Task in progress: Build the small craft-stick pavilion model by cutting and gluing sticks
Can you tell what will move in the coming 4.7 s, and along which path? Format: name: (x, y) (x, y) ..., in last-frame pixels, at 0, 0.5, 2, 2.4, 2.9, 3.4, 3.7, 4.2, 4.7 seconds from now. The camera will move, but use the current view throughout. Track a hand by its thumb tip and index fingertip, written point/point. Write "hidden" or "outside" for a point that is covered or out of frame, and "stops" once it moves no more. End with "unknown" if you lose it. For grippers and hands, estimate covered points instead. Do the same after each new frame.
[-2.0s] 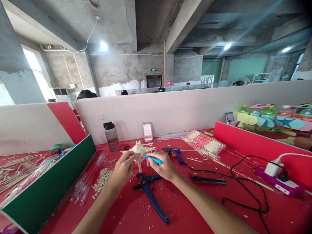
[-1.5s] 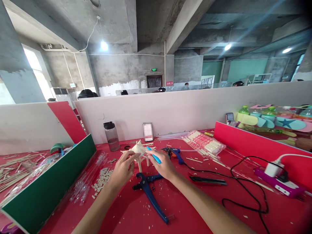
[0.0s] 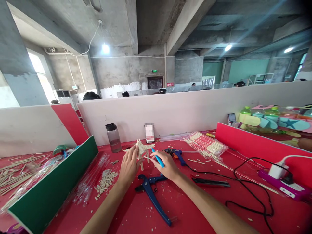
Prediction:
blue marker pen: (158, 159) (159, 158) (164, 165) (164, 158) (158, 161) (154, 163) (151, 172) (123, 199) (156, 166)
translucent blue pen cap: hidden hidden hidden (156, 167) (150, 162) (133, 184) (122, 200) (133, 185) (144, 171)
short wooden stick: (148, 158) (148, 157) (147, 169) (149, 164) (150, 158) (147, 156) (133, 157) (119, 149) (144, 160)
left hand: (142, 157)/(139, 145) (142, 158)/(139, 146) (142, 171)/(144, 170) (143, 167)/(146, 167) (146, 162)/(148, 163) (143, 159)/(144, 160) (132, 159)/(133, 160) (118, 154)/(119, 155) (141, 162)/(141, 165)
right hand: (153, 160)/(151, 158) (153, 159)/(151, 158) (163, 170)/(159, 171) (157, 168)/(158, 164) (147, 168)/(154, 164) (146, 167)/(150, 165) (146, 181)/(146, 178) (128, 204)/(119, 203) (145, 173)/(153, 170)

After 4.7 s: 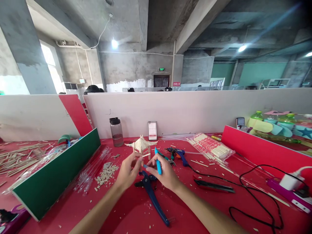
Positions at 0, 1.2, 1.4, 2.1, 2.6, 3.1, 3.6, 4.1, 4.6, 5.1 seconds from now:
blue marker pen: (158, 163) (163, 160) (161, 161) (161, 161) (162, 157) (158, 160) (151, 161) hidden hidden hidden
translucent blue pen cap: (145, 166) (143, 160) (147, 163) (142, 159) (139, 156) (141, 159) (141, 159) hidden hidden hidden
short wooden stick: (145, 155) (143, 153) (147, 156) (151, 163) (141, 150) (141, 152) (142, 154) (145, 157) (148, 160) (149, 164)
left hand: (142, 158)/(142, 160) (141, 155)/(140, 158) (145, 159)/(144, 161) (148, 164)/(149, 165) (138, 154)/(138, 155) (141, 155)/(139, 157) (140, 156)/(140, 157) (147, 164)/(149, 165) (145, 162)/(145, 165) (145, 166)/(146, 167)
right hand: (146, 169)/(154, 167) (154, 159)/(153, 158) (148, 165)/(152, 161) (147, 167)/(154, 162) (159, 154)/(153, 157) (154, 158)/(154, 159) (151, 162)/(146, 161) (147, 168)/(143, 168) (166, 147)/(164, 152) (162, 160)/(153, 151)

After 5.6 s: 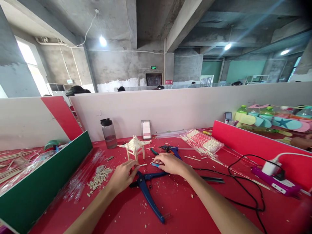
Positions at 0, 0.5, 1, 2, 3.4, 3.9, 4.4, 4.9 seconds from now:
blue marker pen: (158, 164) (164, 169) stops
short wooden stick: (142, 165) (139, 162) (126, 153) (127, 151) (130, 155) (130, 154) (128, 158) hidden
large dark blue cutter: (143, 185) (143, 185) (145, 174) (140, 163) (140, 163) (140, 162) (140, 165) (140, 166)
left hand: (138, 166)/(140, 168) (136, 164)/(136, 166) (122, 157)/(123, 158) (126, 155)/(124, 160) (131, 156)/(130, 161) (132, 156)/(130, 161) (127, 159)/(131, 153) (131, 163)/(135, 160)
right hand: (160, 166)/(154, 163) (141, 200)/(147, 174) (149, 181)/(145, 169) (142, 167)/(135, 163) (141, 166)/(136, 165) (142, 165)/(138, 167) (142, 169)/(139, 167) (143, 171)/(143, 170)

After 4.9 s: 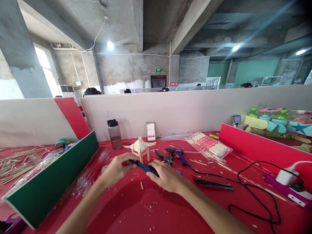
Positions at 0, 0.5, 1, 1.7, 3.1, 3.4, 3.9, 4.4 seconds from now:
short wooden stick: hidden hidden hidden hidden (133, 175) (133, 175) (133, 173) (145, 169)
large dark blue cutter: (146, 168) (145, 169) (145, 169) (145, 169) (149, 188) (151, 189) (157, 188) (157, 189)
left hand: (136, 164)/(140, 161) (136, 166)/(140, 162) (138, 167)/(141, 163) (138, 167)/(140, 164) (123, 176)/(131, 175) (127, 174)/(131, 172) (132, 171)/(134, 174) (144, 169)/(146, 171)
right hand: (148, 173)/(148, 171) (148, 172)/(150, 173) (148, 170)/(151, 173) (147, 170)/(151, 177) (149, 194)/(154, 180) (149, 202)/(156, 182) (153, 199)/(159, 178) (148, 170)/(146, 172)

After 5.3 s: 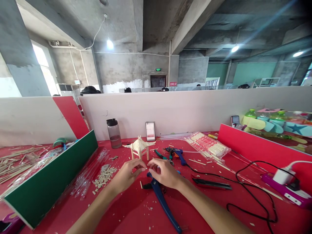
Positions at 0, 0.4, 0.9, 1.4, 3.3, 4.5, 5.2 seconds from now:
short wooden stick: (147, 168) (147, 170) (148, 170) (147, 170) (150, 166) (142, 148) (140, 147)
right hand: (151, 170)/(148, 170) (148, 170)/(148, 172) (150, 171)/(149, 172) (149, 168)/(149, 171) (153, 165)/(152, 167) (145, 149)/(142, 151) (144, 149)/(140, 149)

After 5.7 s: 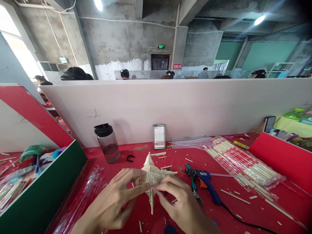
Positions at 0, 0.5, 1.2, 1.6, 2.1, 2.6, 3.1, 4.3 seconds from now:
short wooden stick: (153, 186) (155, 188) (154, 187) (155, 189) (153, 189) (154, 191) (153, 195) hidden
left hand: (128, 196)/(154, 184) (127, 197)/(157, 185) (129, 193)/(152, 177) (129, 193)/(152, 181) (127, 197)/(153, 189) (142, 190)/(153, 186) (147, 195)/(151, 196) (143, 187)/(151, 181)
right hand: (160, 190)/(153, 194) (162, 188)/(155, 191) (159, 192)/(154, 194) (161, 193)/(155, 196) (161, 193)/(155, 197) (159, 194)/(155, 197) (158, 200)/(154, 201) (204, 176)/(205, 179)

